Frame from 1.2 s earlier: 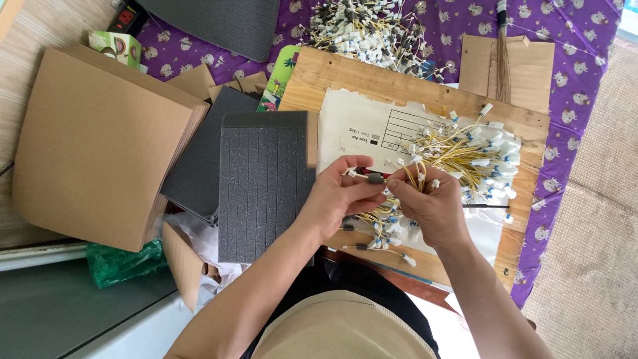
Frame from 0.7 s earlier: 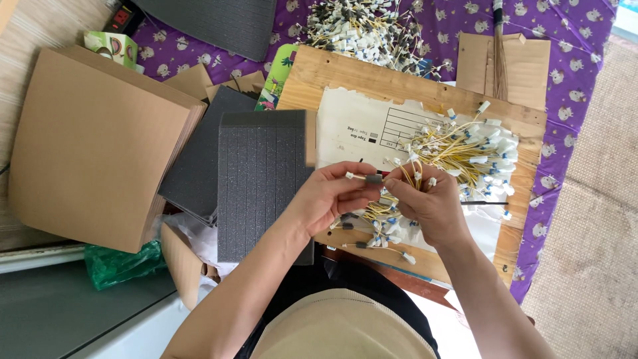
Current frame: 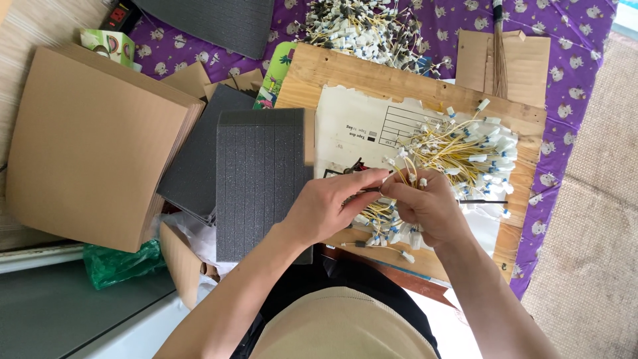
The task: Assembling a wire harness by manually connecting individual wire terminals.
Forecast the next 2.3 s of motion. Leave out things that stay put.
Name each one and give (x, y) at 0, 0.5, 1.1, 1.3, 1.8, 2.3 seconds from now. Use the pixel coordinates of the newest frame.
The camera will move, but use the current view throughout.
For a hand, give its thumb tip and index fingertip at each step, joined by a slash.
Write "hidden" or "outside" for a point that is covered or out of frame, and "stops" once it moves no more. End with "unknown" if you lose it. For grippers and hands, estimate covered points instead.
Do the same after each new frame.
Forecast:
bunch of yellow wires with white connectors: (407, 173) (403, 179) (404, 179) (403, 180) (396, 184) (394, 162)
wire with grey foam sleeve: (373, 187) (377, 179) (378, 179) (378, 180) (365, 181) (359, 170)
left hand: (375, 195)/(390, 172) (378, 188)/(383, 174) (343, 152)/(351, 152) (245, 175)/(245, 169) (232, 175)/(232, 179) (339, 256)/(341, 259)
right hand: (383, 189)/(383, 187) (377, 192)/(379, 187) (378, 192)/(382, 188) (381, 191)/(385, 184) (379, 190)/(377, 188) (373, 171)/(375, 166)

